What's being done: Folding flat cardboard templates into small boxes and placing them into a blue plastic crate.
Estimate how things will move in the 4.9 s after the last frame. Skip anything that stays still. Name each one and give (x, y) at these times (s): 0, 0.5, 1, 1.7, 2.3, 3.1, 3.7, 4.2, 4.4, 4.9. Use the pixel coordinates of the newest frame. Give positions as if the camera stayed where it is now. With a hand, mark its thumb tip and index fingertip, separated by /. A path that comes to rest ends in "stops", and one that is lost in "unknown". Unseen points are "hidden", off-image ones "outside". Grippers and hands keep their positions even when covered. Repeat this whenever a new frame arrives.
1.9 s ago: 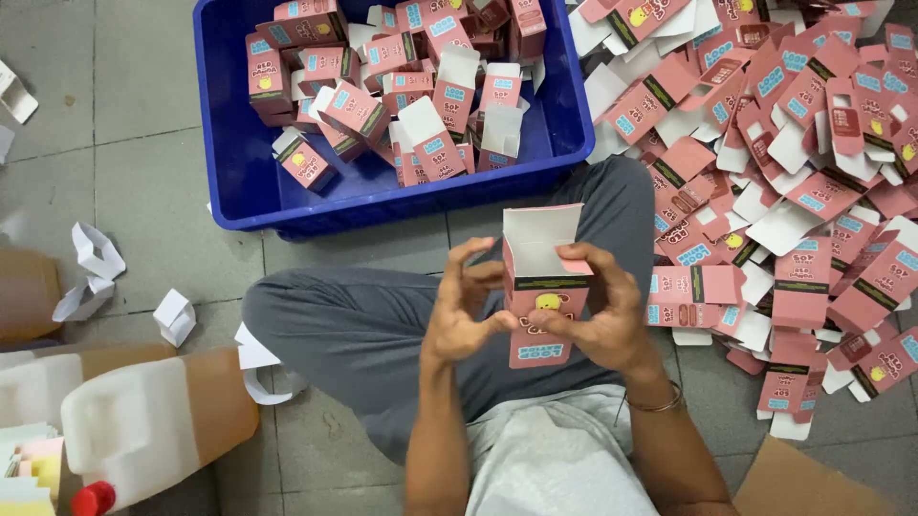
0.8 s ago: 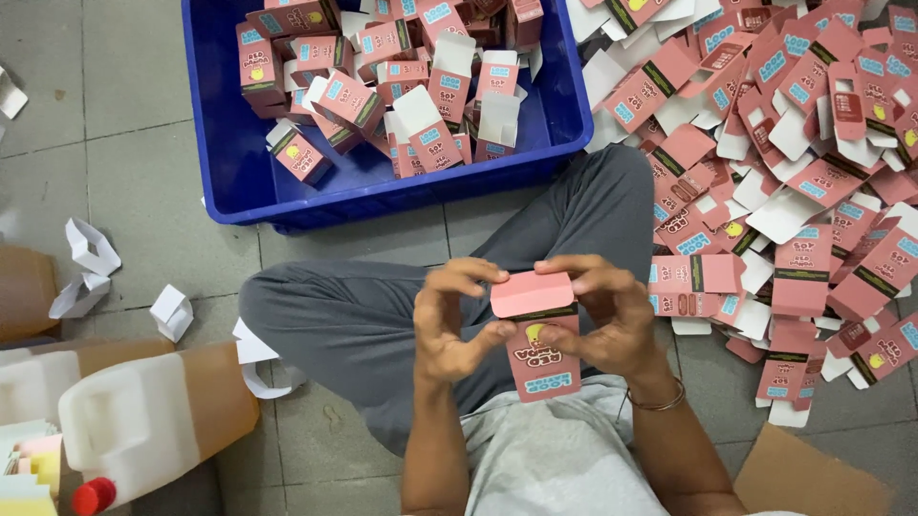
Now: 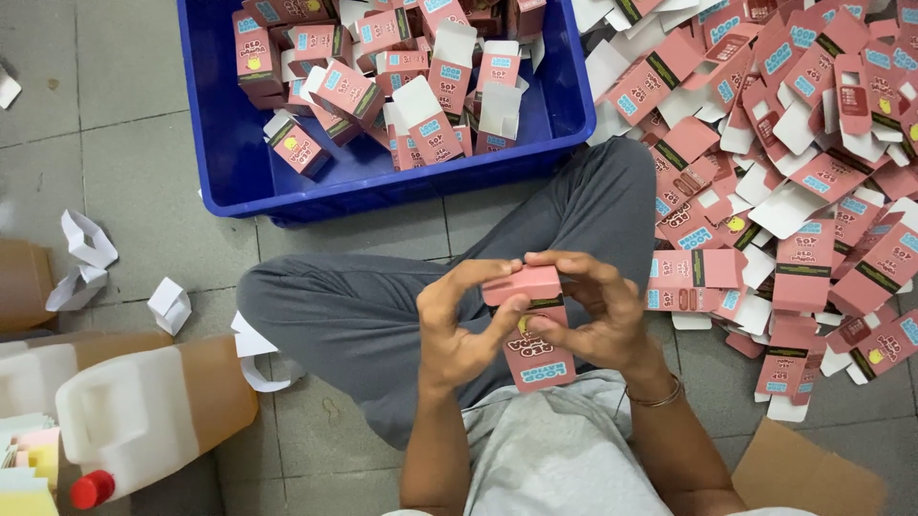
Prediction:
pink cardboard box: (532, 327) (536, 325) (540, 327) (566, 337) (587, 262) (583, 236) (558, 226) (580, 257) stops
white cardboard insert: (604, 69) (604, 69) (604, 69) (604, 69) (604, 69) (595, 53) (612, 28) (582, 122) (524, 177) (479, 209)
left hand: (527, 297)/(509, 274) (527, 290)/(529, 280) (540, 295)/(543, 277) (520, 342)/(515, 241) (560, 302)/(550, 251) (565, 285)/(562, 246) (544, 272)/(540, 240) (566, 265)/(538, 198) (549, 262)/(490, 161) (510, 273)/(469, 204)
right hand: (528, 322)/(558, 259) (526, 319)/(543, 272) (538, 309)/(557, 275) (555, 274)/(566, 241) (640, 175)/(624, 175) (601, 80)/(597, 45) (645, 37)/(655, 14) (609, 164)/(625, 125) (567, 219)/(577, 184) (590, 243)/(579, 202)

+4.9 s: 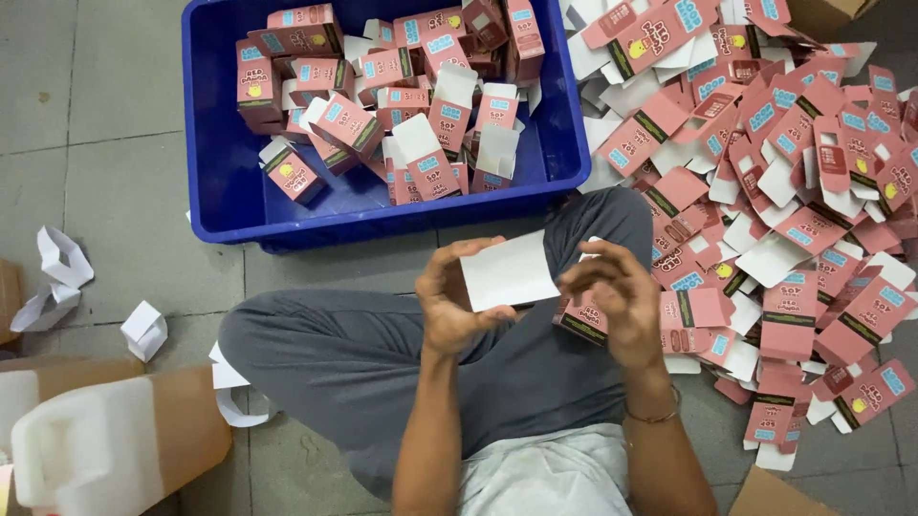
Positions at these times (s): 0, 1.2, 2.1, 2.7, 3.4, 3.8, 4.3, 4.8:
pink cardboard box: (584, 315) (547, 312) (536, 338) (550, 330) (542, 310) (517, 296) (395, 118) (387, 113)
white cardboard insert: (509, 271) (520, 302) (553, 335) (548, 324) (544, 315) (519, 289) hidden hidden
left hand: (517, 316)/(477, 246) (530, 341)/(501, 275) (573, 387)/(557, 327) (578, 375)/(562, 336) (531, 369)/(482, 280) (514, 356)/(480, 267) (399, 148)/(362, 133) (486, 220)/(478, 206)
right hand: (595, 287)/(581, 245) (513, 349)/(537, 296) (515, 358)/(531, 312) (525, 363)/(547, 298) (517, 363)/(579, 259) (521, 371)/(570, 241) (553, 289)/(590, 231) (638, 136)/(663, 134)

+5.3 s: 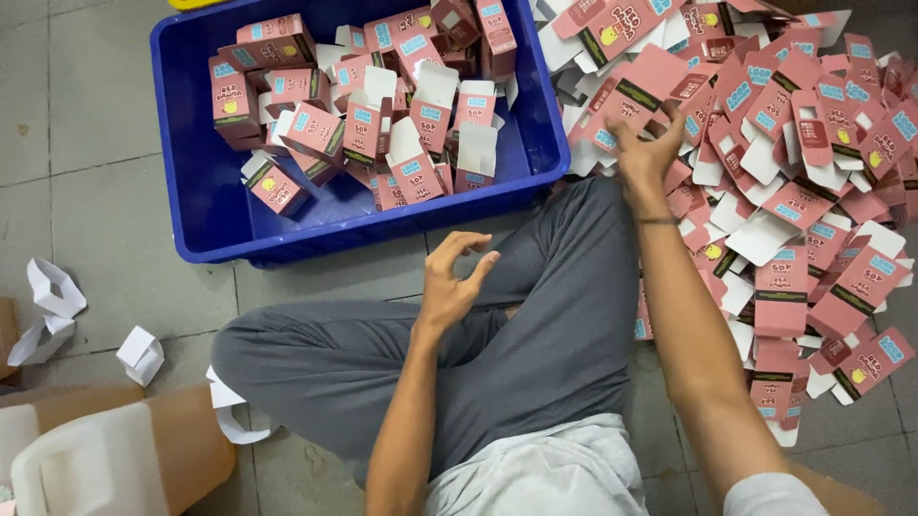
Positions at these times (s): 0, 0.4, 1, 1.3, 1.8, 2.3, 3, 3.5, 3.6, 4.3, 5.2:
pink cardboard box: (631, 103) (661, 174) (517, 273) (468, 308) (504, 316) (478, 343) (489, 379) (494, 384) (494, 385) (495, 399) (480, 388)
left hand: (498, 254)/(492, 239) (511, 264)/(504, 245) (525, 322)/(477, 247) (472, 351)/(454, 261) (481, 325)/(486, 283) (483, 338)/(450, 273) (494, 361)/(485, 321) (497, 377)/(481, 333) (496, 379)/(480, 336) (491, 360)/(473, 338) (489, 334)/(483, 322)
right hand: (610, 117)/(669, 100) (606, 190)/(658, 153) (508, 304)/(545, 241) (546, 301)/(541, 263) (521, 315)/(546, 249) (496, 343)/(521, 259) (521, 367)/(524, 309) (520, 370)/(531, 327) (521, 373)/(530, 330) (517, 366)/(545, 320) (497, 361)/(517, 296)

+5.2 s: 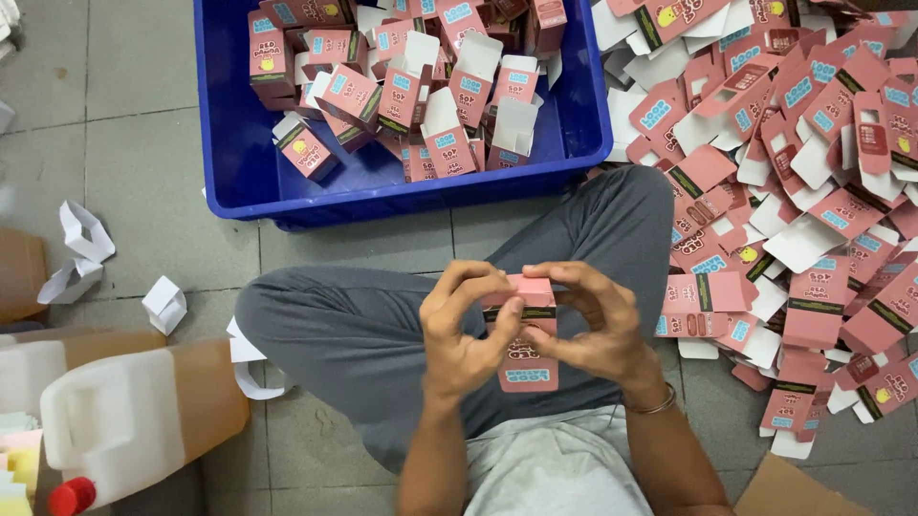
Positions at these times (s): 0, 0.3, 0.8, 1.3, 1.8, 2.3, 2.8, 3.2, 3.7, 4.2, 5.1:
pink cardboard box: (524, 333) (523, 333) (534, 352) (536, 355) (537, 351) (542, 357) (581, 318) (612, 265) (636, 253) (627, 246) (644, 267)
white cardboard insert: hidden hidden hidden hidden hidden (624, 110) (624, 110) (624, 110) (624, 110) (617, 120) (563, 279)
left hand: (520, 300)/(514, 288) (525, 303)/(522, 296) (519, 311)/(529, 298) (536, 319)/(541, 299) (528, 312)/(534, 281) (528, 303)/(526, 292) (552, 339)/(557, 278) (589, 289)/(579, 254) (616, 281)/(592, 250) (596, 272)/(586, 247) (548, 264)/(546, 225)
right hand: (520, 332)/(548, 268) (521, 332)/(536, 288) (531, 328)/(542, 296) (538, 318)/(552, 296) (541, 307)/(553, 290) (536, 309)/(546, 272) (570, 274)/(558, 243) (666, 205)/(653, 201) (670, 104)/(670, 86) (615, 113)/(600, 74) (580, 268)/(570, 230)

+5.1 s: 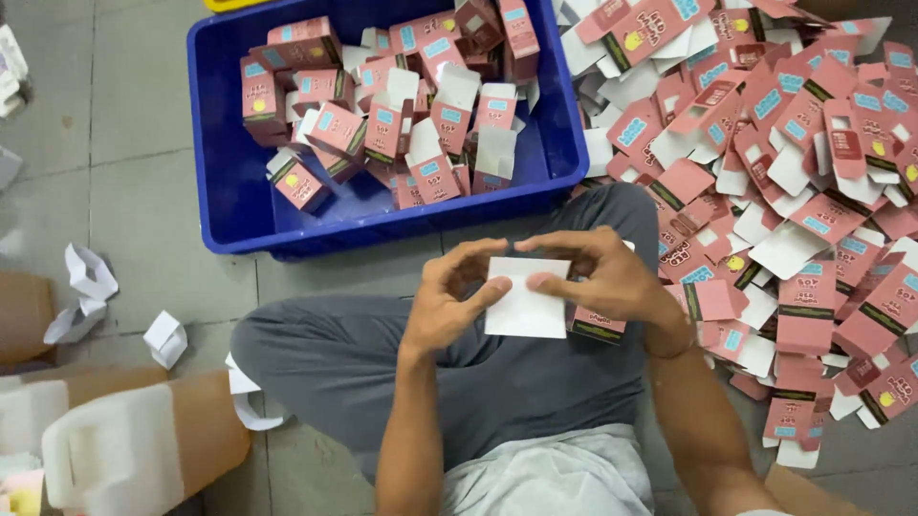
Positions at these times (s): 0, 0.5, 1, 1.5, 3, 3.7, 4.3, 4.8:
pink cardboard box: (601, 315) (601, 315) (601, 315) (601, 315) (601, 315) (588, 292) (519, 303) (501, 325)
white cardboard insert: (526, 297) (503, 300) (497, 304) (494, 303) (506, 296) (468, 295) (475, 306) (483, 333)
left hand: (510, 284)/(506, 246) (466, 284)/(471, 274) (464, 287)/(474, 281) (463, 284)/(470, 278) (495, 322)/(465, 270) (465, 341)/(397, 281) (477, 342)/(433, 274) (495, 357)/(466, 306)
right hand: (540, 286)/(530, 250) (523, 281)/(523, 263) (516, 287)/(517, 275) (514, 288)/(515, 275) (520, 305)/(557, 237) (590, 293)/(641, 264) (512, 339)/(546, 273) (503, 342)/(517, 302)

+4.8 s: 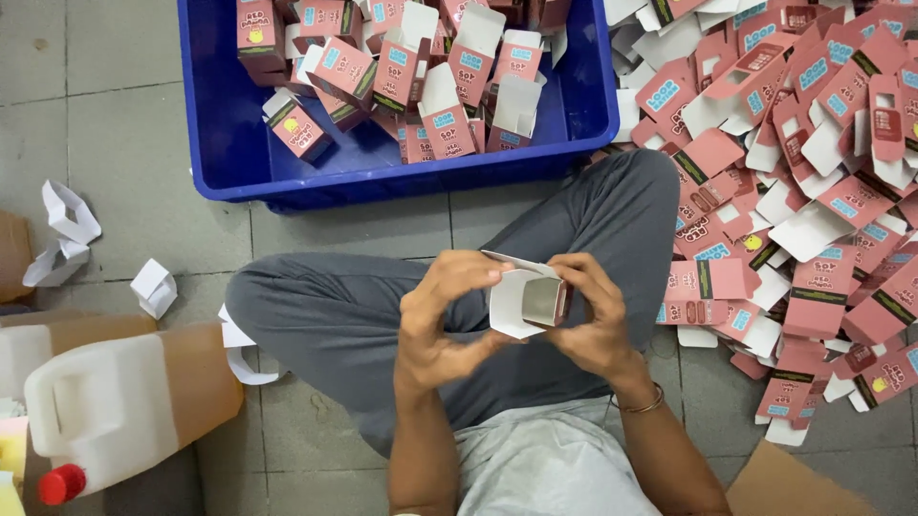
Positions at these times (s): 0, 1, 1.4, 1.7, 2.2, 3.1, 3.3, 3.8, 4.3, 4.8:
pink cardboard box: (538, 297) (538, 298) (547, 300) (548, 303) (550, 297) (537, 272) (521, 261) (263, 103) (278, 98) (278, 98)
white cardboard insert: (514, 304) (533, 304) (532, 306) (533, 308) (536, 306) (535, 275) (521, 260) hidden hidden hidden
left hand: (527, 330)/(500, 274) (563, 331)/(551, 288) (580, 346)/(559, 293) (584, 346)/(558, 294) (573, 338)/(567, 294) (526, 347)/(476, 264) (516, 324)/(482, 248) (322, 144)/(249, 124) (433, 200)/(408, 175) (555, 252)/(551, 215)
right hand: (522, 313)/(542, 273) (517, 331)/(541, 272) (516, 331)/(544, 281) (529, 347)/(549, 283) (531, 339)/(551, 280) (510, 324)/(538, 265) (510, 320)/(547, 226) (557, 255)/(597, 199) (785, 217)/(819, 219) (854, 214)/(896, 227)

